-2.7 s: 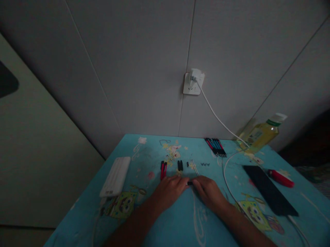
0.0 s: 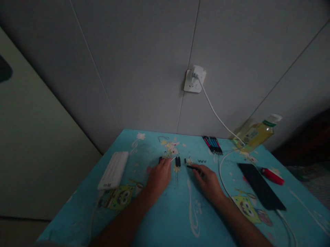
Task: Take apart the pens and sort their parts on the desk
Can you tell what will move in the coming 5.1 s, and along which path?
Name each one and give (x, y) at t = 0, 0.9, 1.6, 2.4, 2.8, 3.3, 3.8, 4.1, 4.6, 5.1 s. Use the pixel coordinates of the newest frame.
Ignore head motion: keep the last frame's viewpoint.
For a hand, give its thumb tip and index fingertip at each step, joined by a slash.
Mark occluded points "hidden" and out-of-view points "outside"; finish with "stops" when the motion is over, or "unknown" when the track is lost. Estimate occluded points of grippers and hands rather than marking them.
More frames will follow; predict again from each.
black pen grip: (192, 167) (181, 163) stops
white ink refill: (173, 159) (173, 159) (182, 164) (176, 158) (177, 159) (177, 160) (178, 160) (181, 166) (195, 152) (195, 157)
left hand: (169, 165)/(172, 161) (168, 165)/(172, 162) (176, 169)/(181, 165) (171, 164)/(174, 162) (171, 165)/(174, 164) (171, 165)/(174, 163) (172, 166)/(175, 164) (175, 170)/(180, 167) (172, 164)/(174, 159) (183, 180)/(188, 176)
right hand: (196, 171)/(191, 166) (183, 167)/(180, 162) (189, 160)/(186, 161) (190, 164)/(185, 159) (191, 164)/(188, 163) (191, 167)/(185, 164) (193, 165)/(186, 160) (190, 166)/(186, 161) (206, 161)/(204, 159) (196, 167)/(192, 164)

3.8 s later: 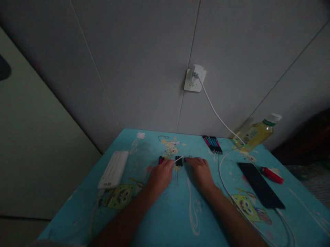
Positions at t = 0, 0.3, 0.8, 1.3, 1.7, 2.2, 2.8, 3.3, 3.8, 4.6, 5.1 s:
white ink refill: (178, 160) (182, 165) (195, 152) (195, 156) (194, 160) (194, 164) hidden hidden hidden hidden hidden
left hand: (172, 166)/(175, 163) (175, 169)/(180, 166) (172, 163)/(174, 158) (183, 179)/(188, 175) (181, 176)/(187, 169) (187, 189)/(190, 188) (186, 188)/(187, 189) (185, 188)/(185, 189) (186, 187)/(185, 188) (185, 187)/(183, 189) (185, 187)/(183, 189)
right hand: (193, 165)/(186, 159) (190, 165)/(186, 161) (206, 160)/(204, 159) (196, 166)/(192, 163) (188, 173)/(183, 166) (194, 166)/(191, 165) (193, 167)/(191, 167) (195, 167)/(193, 167) stops

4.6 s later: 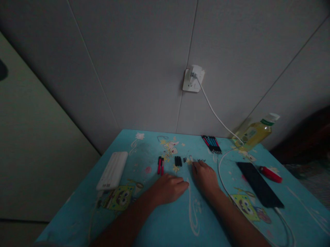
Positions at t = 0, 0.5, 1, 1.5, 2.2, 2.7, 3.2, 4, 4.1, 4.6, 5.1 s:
white pen barrel: hidden hidden hidden hidden (180, 171) (179, 170) (176, 165) (158, 153) (157, 154) (166, 166) (165, 167)
left hand: (184, 187)/(183, 189) (184, 187)/(182, 189) (184, 188)/(183, 189) (184, 187)/(182, 190) (179, 177)/(185, 164) (182, 172)/(182, 161) (175, 161)/(172, 157) (156, 149)/(153, 146) (154, 148)/(151, 145) (168, 160)/(168, 157) (169, 159)/(167, 159)
right hand: (195, 166)/(194, 167) (195, 166)/(195, 168) (194, 166)/(194, 167) (193, 166)/(193, 165) (189, 167)/(186, 163) (187, 169)/(185, 169) (181, 172)/(179, 172) (181, 174)/(180, 174) (182, 172)/(180, 171) (181, 176)/(177, 175) (187, 171)/(184, 170)

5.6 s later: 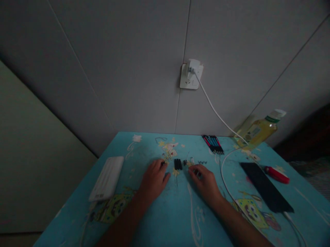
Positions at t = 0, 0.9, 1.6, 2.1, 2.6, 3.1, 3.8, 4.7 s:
red pen with black grip: (209, 144) (209, 144) (209, 143) (208, 142) (188, 161) (183, 180) (182, 178) (178, 182)
left hand: (169, 174)/(170, 165) (162, 170)/(168, 163) (164, 169)/(168, 165) (166, 168)/(169, 166) (172, 169)/(170, 154) (181, 185)/(183, 179) (175, 181)/(182, 176) (180, 185)/(175, 187)
right hand: (191, 171)/(189, 171) (177, 150)/(175, 149) (200, 145)/(199, 142) (214, 150)/(214, 151) (203, 164)/(198, 160) (197, 174)/(192, 175) (195, 176)/(195, 183) (192, 186)/(189, 185)

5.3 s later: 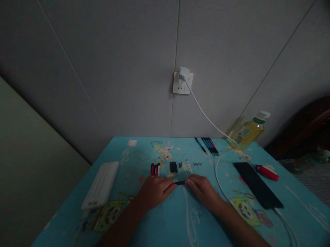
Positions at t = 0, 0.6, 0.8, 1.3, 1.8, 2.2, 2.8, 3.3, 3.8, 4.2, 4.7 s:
red pen with black grip: (174, 184) (173, 183) (173, 182) (173, 181) (173, 181) (173, 182) (173, 182) (173, 183) (176, 186) (176, 185) (179, 189)
small pen tip: hidden hidden (185, 180) (204, 165) stops
black smartphone: (257, 185) (257, 185) (257, 185) (257, 185) (257, 185) (257, 185) (251, 179) (251, 180) (256, 186) stops
left hand: (175, 186)/(170, 189) (174, 185)/(170, 188) (174, 184)/(170, 188) (174, 182)/(170, 185) (174, 183)/(170, 186) (174, 184)/(171, 187) (175, 184)/(171, 186) (175, 185)/(172, 187) (176, 188)/(174, 189) (175, 187)/(174, 184) (176, 192)/(177, 193)
right hand: (188, 181)/(187, 189) (187, 180)/(185, 186) (187, 182)/(184, 182) (205, 165)/(202, 163) (207, 165)/(202, 159) (206, 166)/(203, 158) (247, 181)/(255, 174) (245, 181)/(253, 173) (227, 180)/(223, 172) (183, 184)/(182, 189) (184, 193)/(182, 190)

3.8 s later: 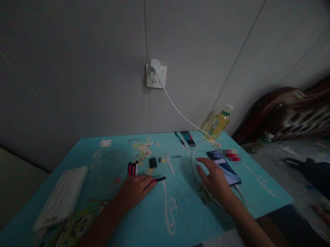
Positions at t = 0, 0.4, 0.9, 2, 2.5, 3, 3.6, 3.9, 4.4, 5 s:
left hand: (154, 183)/(153, 184) (153, 182)/(153, 179) (154, 186)/(156, 187) (155, 183)/(152, 184) (155, 183)/(152, 184) (155, 183)/(153, 184) (154, 183)/(155, 181) (153, 181)/(159, 174) (152, 179)/(156, 176) (156, 183)/(156, 182)
right hand: (199, 167)/(197, 160) (160, 178)/(161, 182) (161, 185)/(160, 184) (161, 182)/(158, 176) (161, 182)/(158, 177) (161, 182)/(157, 180) (162, 182)/(158, 180) (163, 179)/(160, 176) (164, 176)/(161, 175) (161, 179)/(156, 178)

